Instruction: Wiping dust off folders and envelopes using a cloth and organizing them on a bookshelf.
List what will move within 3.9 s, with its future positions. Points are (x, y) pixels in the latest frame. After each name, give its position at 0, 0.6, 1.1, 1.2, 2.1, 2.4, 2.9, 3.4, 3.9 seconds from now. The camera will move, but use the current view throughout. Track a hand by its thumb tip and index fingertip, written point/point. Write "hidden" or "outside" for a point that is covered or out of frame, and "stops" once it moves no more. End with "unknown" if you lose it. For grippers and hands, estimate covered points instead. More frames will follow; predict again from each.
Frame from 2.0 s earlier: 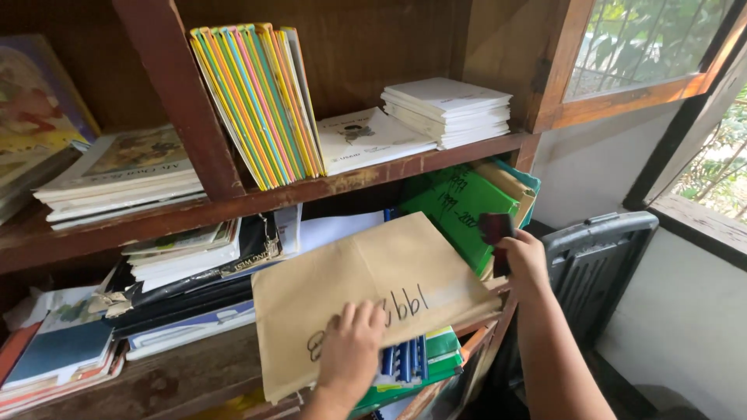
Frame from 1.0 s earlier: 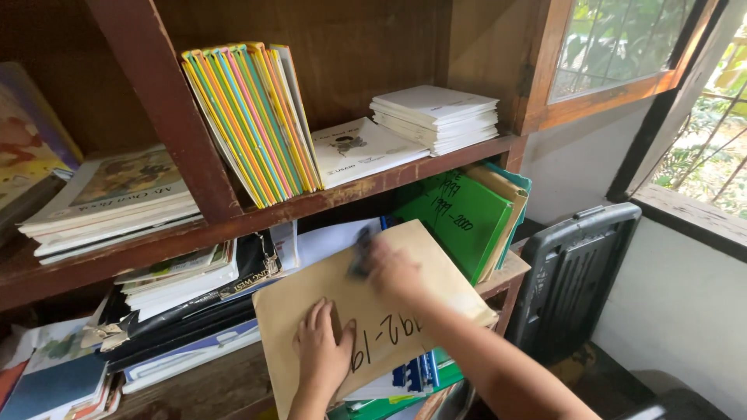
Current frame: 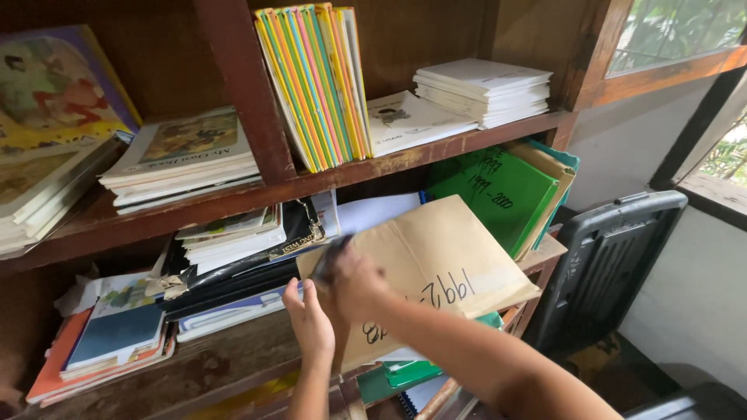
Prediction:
brown paper envelope: (411, 274) (407, 277) (403, 275) (404, 274) (393, 284) (396, 281) (394, 280) (409, 272) (410, 277)
dark plaid cloth: (334, 259) (382, 259) (419, 247) (401, 262) (451, 244) (436, 254) (413, 268) (398, 278) (389, 272)
left hand: (307, 286)/(296, 281) (374, 281)/(357, 266) (394, 282)/(396, 265) (392, 277)/(388, 268) (416, 266)/(397, 250) (415, 264)/(399, 250) (403, 264)/(395, 250) (382, 270)/(391, 256) (377, 288)/(376, 263)
right hand: (351, 295)/(353, 284) (390, 303)/(393, 284) (429, 277)/(424, 280) (403, 309)/(397, 288) (442, 260)/(450, 238) (433, 277)/(433, 251) (413, 301)/(410, 279) (398, 315)/(395, 295) (396, 300)/(389, 283)

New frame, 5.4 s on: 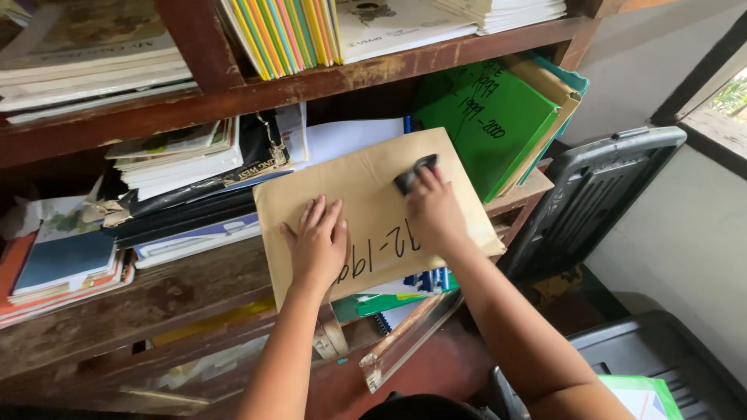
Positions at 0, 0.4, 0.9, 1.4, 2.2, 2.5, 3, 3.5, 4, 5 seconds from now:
brown paper envelope: (376, 216) (382, 215) (378, 214) (389, 198) (382, 137) (371, 125) (377, 111) (372, 66) outside outside
dark plaid cloth: (414, 175) (392, 194) (361, 219) (389, 202) (434, 83) (353, 250) (354, 241) (383, 248) (383, 248) hidden
left hand: (344, 223)/(341, 203) (303, 214)/(302, 212) (296, 242)/(305, 217) (264, 205)/(273, 183) (293, 175)/(284, 172) (293, 168)/(277, 163) (291, 157)/(283, 156) (259, 142)/(253, 146) (310, 69)/(291, 75) outside
right hand: (406, 198)/(405, 182) (318, 281)/(325, 275) (346, 273)/(353, 223) (405, 233)/(393, 212) (424, 121)/(446, 92) (352, 294)/(348, 255) (361, 249)/(354, 240) (491, 130)/(546, 86) (540, 54)/outside outside

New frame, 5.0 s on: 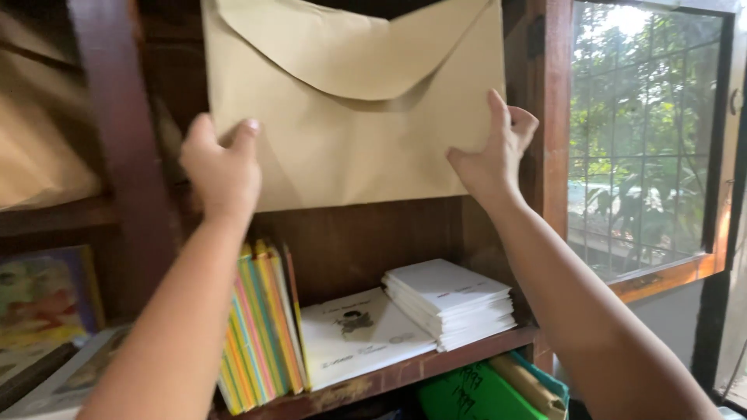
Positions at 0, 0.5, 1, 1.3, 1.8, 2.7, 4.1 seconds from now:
brown paper envelope: (356, 103) (345, 80) (338, 92) (323, 104) (324, 112) (319, 118) (311, 112)
left hand: (251, 125)/(230, 135) (249, 99)/(233, 107) (246, 97)/(233, 101) (234, 106)/(225, 93) (239, 156)/(225, 120) (251, 173)/(215, 131) (311, 166)/(282, 172)
right hand: (449, 156)/(489, 93) (434, 129)/(468, 72) (421, 120)/(444, 82) (418, 115)/(412, 99) (417, 137)/(410, 121) (400, 159)/(404, 122) (315, 162)/(336, 153)

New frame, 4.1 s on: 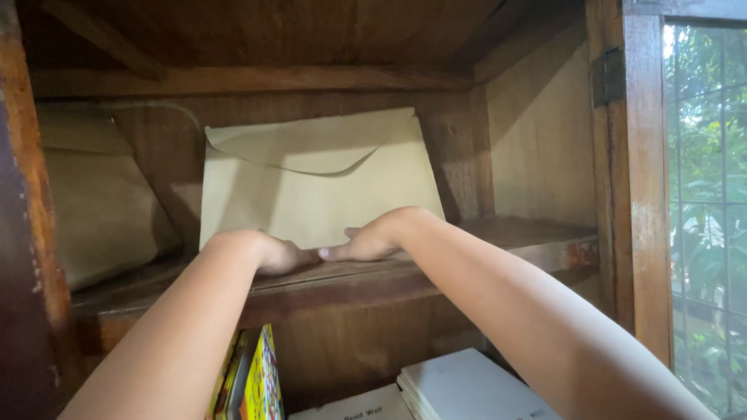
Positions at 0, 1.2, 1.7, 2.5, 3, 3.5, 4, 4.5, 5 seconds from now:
left hand: (319, 254)/(284, 256) (307, 236)/(295, 223) (313, 236)/(296, 226) (308, 224)/(271, 188) (288, 199)/(217, 135) (298, 277)/(225, 230) (445, 401)/(375, 351) outside outside
right hand: (321, 257)/(352, 231) (344, 234)/(360, 197) (357, 256)/(375, 213) (364, 221)/(380, 171) (378, 214)/(402, 147) (400, 304)/(419, 232) (517, 411)/(530, 333) outside outside

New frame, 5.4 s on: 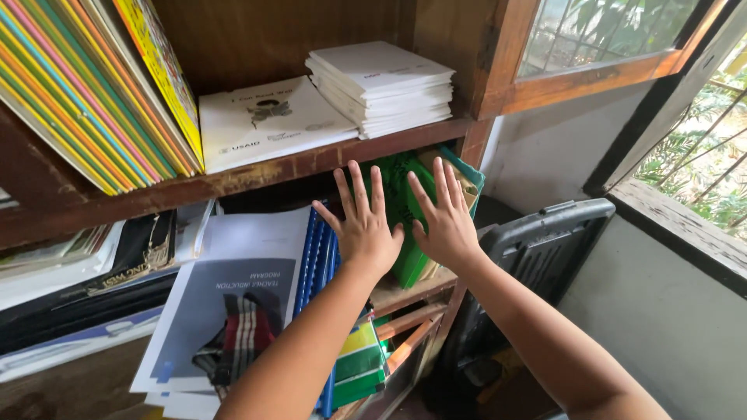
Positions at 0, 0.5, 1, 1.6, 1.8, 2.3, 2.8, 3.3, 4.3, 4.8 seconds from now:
dark plaid cloth: (237, 341) (237, 341) (237, 341) (237, 341) (237, 341) (237, 341) (237, 341) (246, 353) (264, 378) (232, 309)
green expanding folder: (405, 222) (405, 222) (379, 211) (374, 218) (366, 217) (356, 230) (337, 267) (268, 303) (286, 300) (285, 297)
left hand: (397, 229)/(374, 169) (388, 246)/(366, 186) (387, 236)/(372, 192) (375, 258)/(353, 192) (389, 255)/(352, 194) (367, 240)/(347, 199) (320, 254)/(315, 238) (162, 294)/(172, 282) (197, 325)/(183, 310) (234, 325)/(234, 296)
right hand: (418, 226)/(410, 173) (410, 228)/(404, 174) (391, 233)/(387, 192) (376, 222)/(387, 199) (353, 205)/(375, 187) (337, 215)/(354, 175) (300, 261)/(296, 209) (287, 328)/(274, 263) (282, 358)/(248, 311) (279, 366)/(245, 324)

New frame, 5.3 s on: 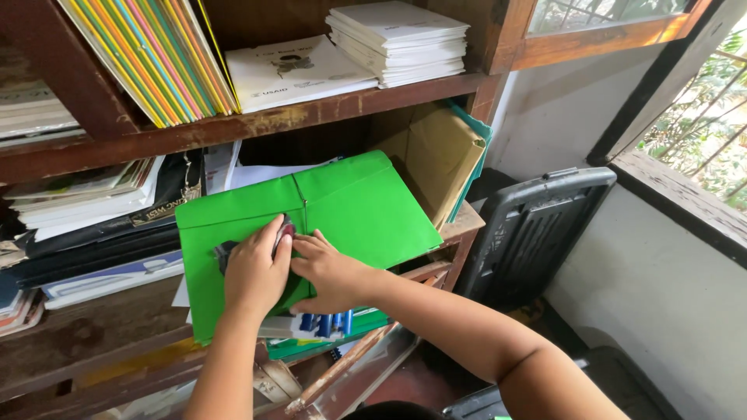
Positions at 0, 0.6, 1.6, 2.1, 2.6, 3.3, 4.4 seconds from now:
dark plaid cloth: (257, 245) (286, 248) (314, 223) (363, 212) (369, 210) (330, 154) (309, 233)
green expanding folder: (306, 233) (317, 233) (295, 239) (297, 239) (293, 242) stops
left hand: (288, 242)/(283, 217) (306, 281)/(267, 207) (294, 318)/(281, 246) (300, 278)/(283, 247) (304, 261)/(282, 234) (286, 265)/(277, 240) (285, 267)/(278, 241)
right hand: (296, 314)/(292, 267) (300, 268)/(283, 235) (323, 239)/(317, 238) (361, 229)/(363, 222) (355, 230)/(365, 203) (326, 180)/(321, 160) (313, 260)/(311, 232)

